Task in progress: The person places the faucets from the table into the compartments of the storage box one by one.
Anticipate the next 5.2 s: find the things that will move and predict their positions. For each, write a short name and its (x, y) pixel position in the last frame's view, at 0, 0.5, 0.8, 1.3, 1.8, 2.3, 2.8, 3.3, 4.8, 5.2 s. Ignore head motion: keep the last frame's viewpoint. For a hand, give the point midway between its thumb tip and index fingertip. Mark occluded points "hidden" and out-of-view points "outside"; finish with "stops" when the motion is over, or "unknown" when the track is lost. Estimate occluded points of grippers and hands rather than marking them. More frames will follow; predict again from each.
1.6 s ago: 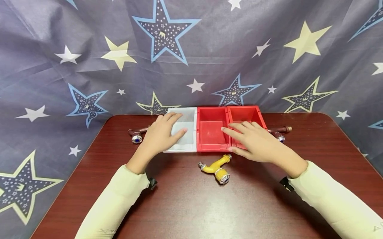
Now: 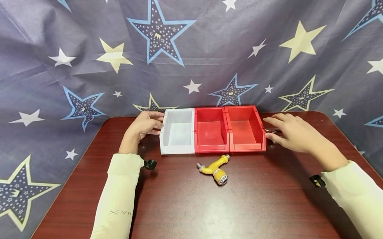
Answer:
right hand: (259, 128) (264, 129) (264, 135) (266, 138) (268, 140) (268, 135) (271, 135) (268, 133) (271, 133) (268, 136)

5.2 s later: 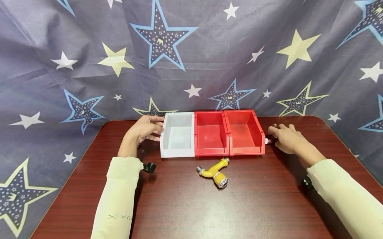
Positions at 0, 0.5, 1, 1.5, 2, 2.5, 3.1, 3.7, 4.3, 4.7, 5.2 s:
brown faucet: (274, 137) (274, 135) (277, 124) (273, 115) (257, 116) (243, 124) (239, 128) (238, 135) (237, 137) stops
right hand: (267, 139) (268, 138) (270, 127) (268, 117) (253, 119) (240, 126) (237, 128) (234, 134) stops

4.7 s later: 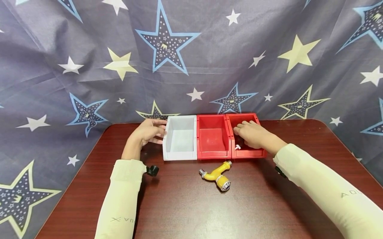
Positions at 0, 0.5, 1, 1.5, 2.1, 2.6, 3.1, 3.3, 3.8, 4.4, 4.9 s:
right hand: (234, 138) (235, 138) (236, 134) (236, 129) (226, 142) (219, 160) (213, 174) (211, 178) (208, 182) stops

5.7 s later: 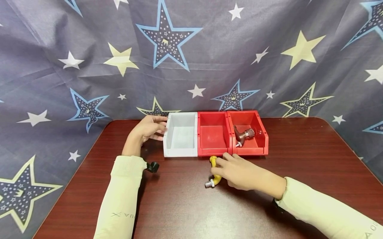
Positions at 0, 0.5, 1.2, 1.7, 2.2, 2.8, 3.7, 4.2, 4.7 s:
yellow faucet: (216, 174) (218, 174) (215, 173) (214, 154) (213, 138) (211, 134) (210, 136) stops
right hand: (215, 176) (217, 175) (214, 175) (213, 158) (211, 144) (207, 136) stops

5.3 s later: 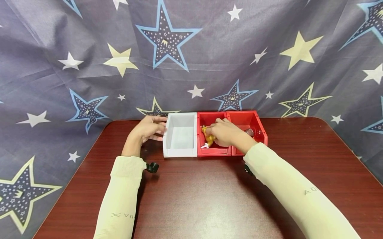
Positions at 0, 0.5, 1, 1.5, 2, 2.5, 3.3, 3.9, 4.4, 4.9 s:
right hand: (206, 138) (207, 137) (206, 133) (211, 127) (218, 123) (235, 113) (256, 112) (258, 122) (255, 124) (255, 125)

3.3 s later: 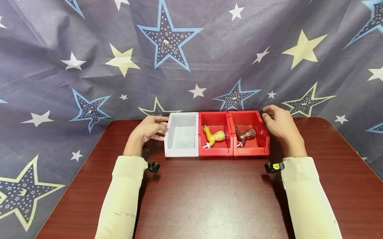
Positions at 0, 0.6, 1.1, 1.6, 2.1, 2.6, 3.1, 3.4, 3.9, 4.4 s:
left hand: (165, 125) (164, 125) (165, 124) (165, 125) (165, 125) (165, 124) (159, 122) (155, 122) (149, 128) (145, 136)
right hand: (258, 112) (260, 122) (257, 124) stops

